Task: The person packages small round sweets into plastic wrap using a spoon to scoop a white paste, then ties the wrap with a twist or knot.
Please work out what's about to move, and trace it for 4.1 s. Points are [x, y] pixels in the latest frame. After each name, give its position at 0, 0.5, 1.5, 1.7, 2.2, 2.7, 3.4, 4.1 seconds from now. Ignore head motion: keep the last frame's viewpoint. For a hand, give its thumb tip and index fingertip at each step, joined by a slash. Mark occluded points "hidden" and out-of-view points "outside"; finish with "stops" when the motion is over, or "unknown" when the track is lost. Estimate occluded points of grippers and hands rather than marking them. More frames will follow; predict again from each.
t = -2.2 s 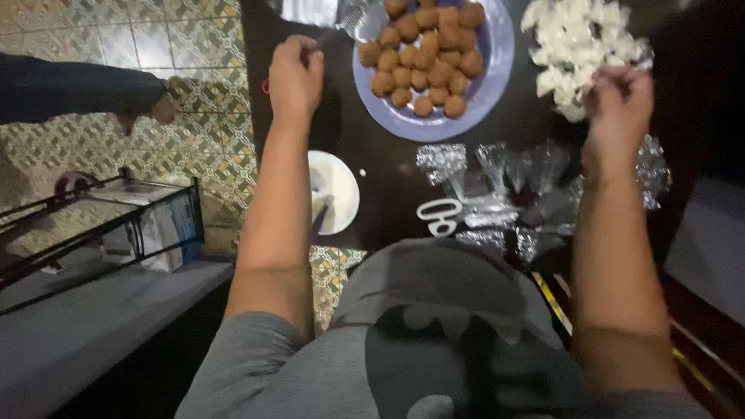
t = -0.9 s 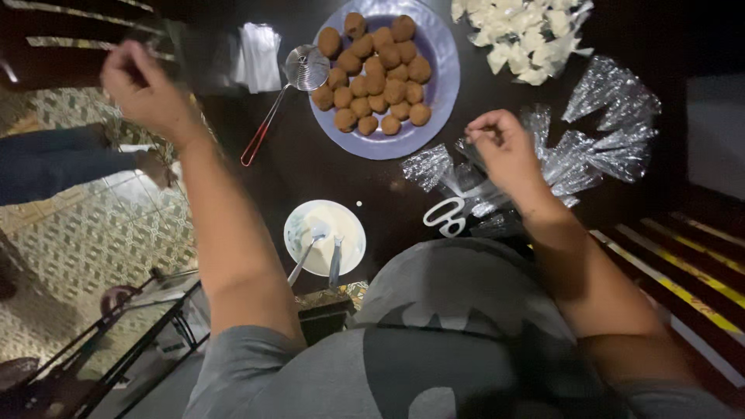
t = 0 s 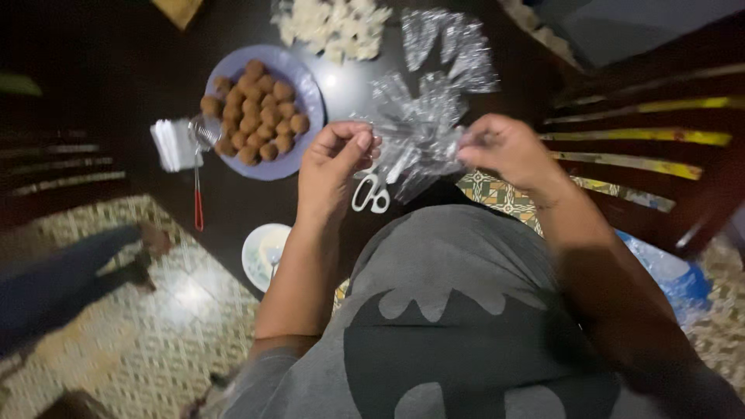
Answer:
clear plastic bag: [417, 147] [517, 119] [454, 153] [462, 156] [453, 154] [446, 161] [442, 159] [454, 154]
left hand: [365, 138]/[368, 133] [427, 129]/[423, 127] [439, 144]/[432, 138] [451, 159]/[446, 140] [430, 140]/[434, 139] [436, 156]/[433, 145] [423, 153]/[427, 154] [444, 170]/[450, 152]
right hand: [459, 161]/[457, 150] [607, 117]/[599, 117] [474, 150]/[476, 145] [471, 152]/[488, 135] [464, 146]/[471, 139] [464, 147]/[455, 157] [465, 149]/[462, 156] [471, 140]/[463, 151]

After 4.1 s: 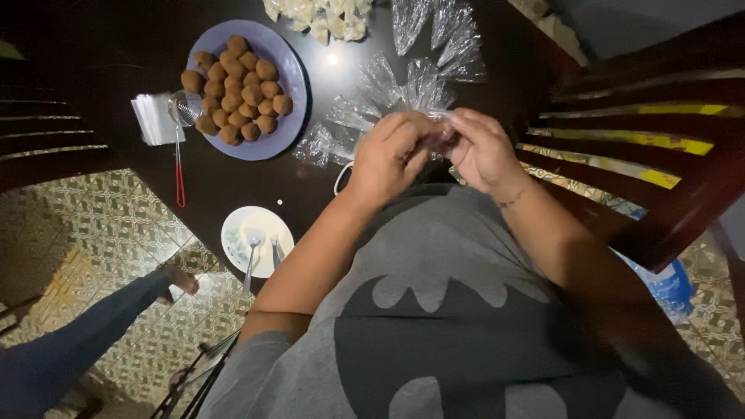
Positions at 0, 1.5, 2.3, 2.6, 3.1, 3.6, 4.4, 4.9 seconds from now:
clear plastic bag: [438, 128] [394, 117] [504, 112] [526, 137] [531, 148] [528, 150] [513, 150] [495, 151]
white bowl of paste: [257, 241] [257, 241] [245, 233] [279, 199] [413, 145] [430, 144] [440, 142] [440, 142]
dark-handled knife: [277, 253] [277, 253] [260, 249] [276, 219] [393, 157] [407, 155] [428, 157] [425, 158]
metal spoon: [250, 258] [250, 258] [238, 249] [253, 216] [386, 141] [400, 143] [401, 150] [401, 150]
left hand: [424, 145]/[430, 125] [277, 249]/[289, 249] [268, 248]/[267, 239] [288, 234]/[282, 222] [389, 175]/[392, 167] [395, 178]/[388, 182] [411, 168]/[414, 159] [443, 171]/[445, 150]
right hand: [459, 114]/[449, 125] [403, 105]/[392, 108] [528, 104]/[508, 102] [547, 129]/[526, 128] [550, 141]/[534, 138] [543, 141]/[526, 134] [529, 144]/[512, 141] [506, 143]/[493, 138]

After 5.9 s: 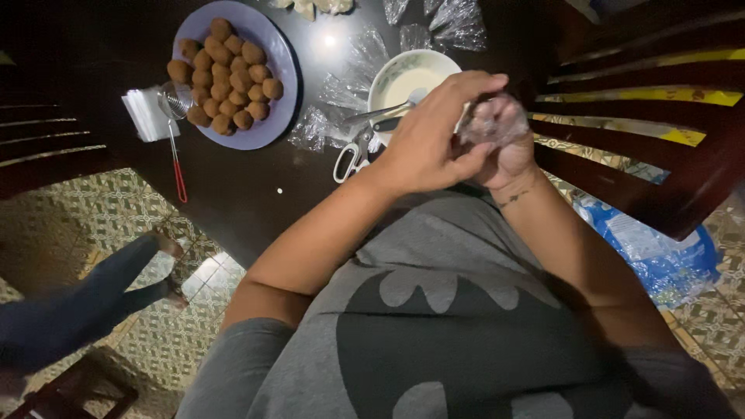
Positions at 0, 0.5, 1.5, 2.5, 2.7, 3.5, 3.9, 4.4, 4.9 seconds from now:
clear plastic bag: [491, 121] [514, 98] [502, 56] [579, 93] [578, 108] [556, 119] [560, 120] [534, 129] [532, 141]
dark-handled knife: [389, 123] [389, 123] [389, 123] [389, 123] [389, 123] [389, 123] [389, 123] [389, 123] [413, 131]
left hand: [482, 148]/[493, 79] [473, 141]/[475, 126] [517, 111]/[527, 75] [551, 161]/[566, 137] [555, 131]/[581, 108] [518, 161]/[535, 138] [533, 183]/[541, 133] [414, 126]/[407, 108] [400, 149]/[401, 141]
right hand: [508, 108]/[488, 105] [538, 85]/[511, 84] [499, 80]/[488, 77] [597, 82]/[587, 56] [581, 104]/[561, 78] [575, 122]/[545, 88] [582, 125]/[541, 97] [572, 126]/[546, 113] [565, 133]/[530, 128]

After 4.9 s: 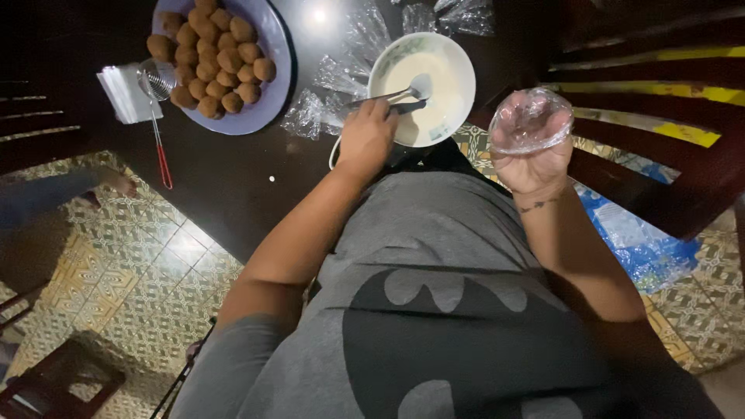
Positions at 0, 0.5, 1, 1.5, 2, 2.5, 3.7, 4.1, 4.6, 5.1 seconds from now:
clear plastic bag: [531, 121] [535, 118] [528, 109] [508, 88] [490, 84] [488, 88] [503, 84] stops
dark-handled knife: [405, 107] [412, 109] [418, 119] [393, 101] [405, 108] [433, 115] [412, 99] [405, 113] [417, 119] [399, 113]
left hand: [391, 126]/[392, 117] [394, 118]/[395, 108] [402, 120]/[400, 116] [373, 112]/[380, 107] [376, 122]/[381, 108] [420, 129]/[417, 108] [388, 125]/[386, 106] [384, 131]/[390, 115] [395, 126]/[401, 122] [376, 128]/[383, 118]
right hand: [566, 114]/[529, 107] [571, 111]/[546, 108] [560, 98]/[534, 95] [533, 75]/[511, 74] [511, 67]/[488, 70] [510, 71]/[490, 74] [530, 67]/[506, 67] [535, 71]/[510, 71] [538, 74]/[513, 71] [530, 70]/[506, 68]

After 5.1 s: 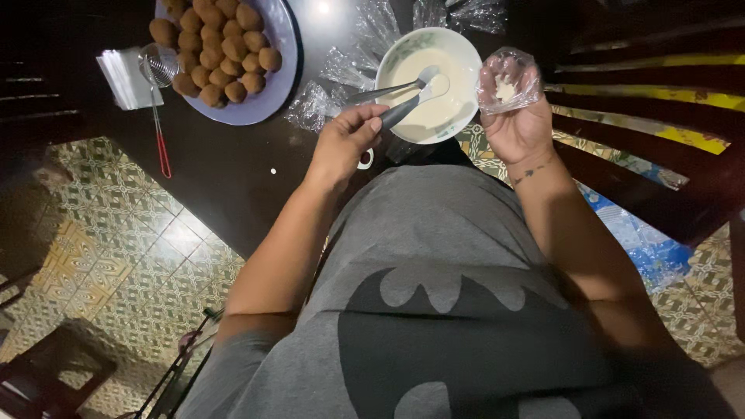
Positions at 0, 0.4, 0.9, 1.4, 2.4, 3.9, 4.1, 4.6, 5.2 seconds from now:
clear plastic bag: [509, 81] [492, 84] [487, 84] [490, 81] [491, 76] [456, 105] [447, 97] [447, 81] [447, 67]
dark-handled knife: [404, 108] [423, 106] [448, 115] [458, 111] [409, 115] hidden hidden [400, 103] [400, 103]
left hand: [379, 124]/[386, 114] [389, 123]/[396, 107] [414, 145]/[428, 116] [416, 159]/[434, 119] [388, 134]/[392, 120] [428, 96]/[414, 87] [420, 95]/[401, 56] [398, 66]/[403, 55] [408, 67]/[399, 32]
right hand: [535, 69]/[511, 66] [512, 72]/[493, 66] [510, 69]/[489, 68] [513, 69]/[492, 66] [508, 66]/[496, 62] [477, 102]/[492, 98] [478, 98]/[493, 94] [476, 93]/[491, 87] [479, 80]/[495, 77]

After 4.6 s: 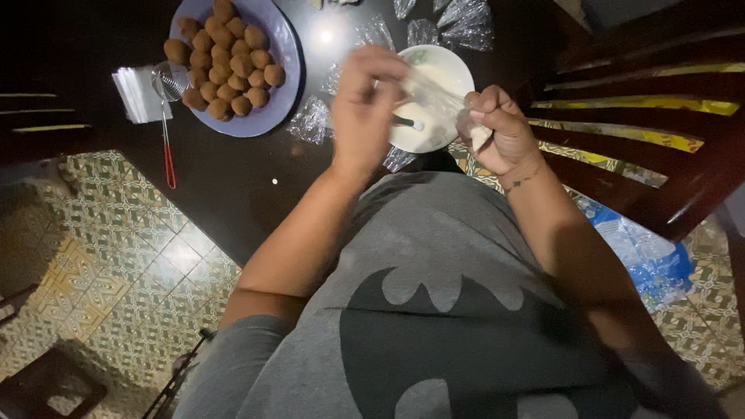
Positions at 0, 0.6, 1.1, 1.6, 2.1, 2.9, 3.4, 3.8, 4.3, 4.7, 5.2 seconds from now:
clear plastic bag: [448, 105] [449, 92] [465, 110] [492, 90] [430, 116] [427, 123] [461, 124] [467, 127] [441, 118] [473, 110] [462, 111]
left hand: [404, 90]/[409, 80] [414, 91]/[406, 60] [442, 108]/[448, 76] [475, 99]/[485, 74] [423, 40]/[431, 68] [357, 35]/[378, 26] [449, 145]/[445, 116] [440, 146]/[451, 129] [451, 119]/[446, 112] [436, 131]/[449, 107] [434, 137]/[435, 114]
right hand: [475, 117]/[489, 111] [478, 105]/[492, 102] [479, 106]/[491, 101] [438, 132]/[430, 82] [434, 124]/[422, 104] [446, 131]/[441, 142] [497, 101]/[477, 113] [481, 106]/[464, 107] [447, 143]/[443, 139] [460, 125]/[446, 128] [447, 131]/[437, 127]

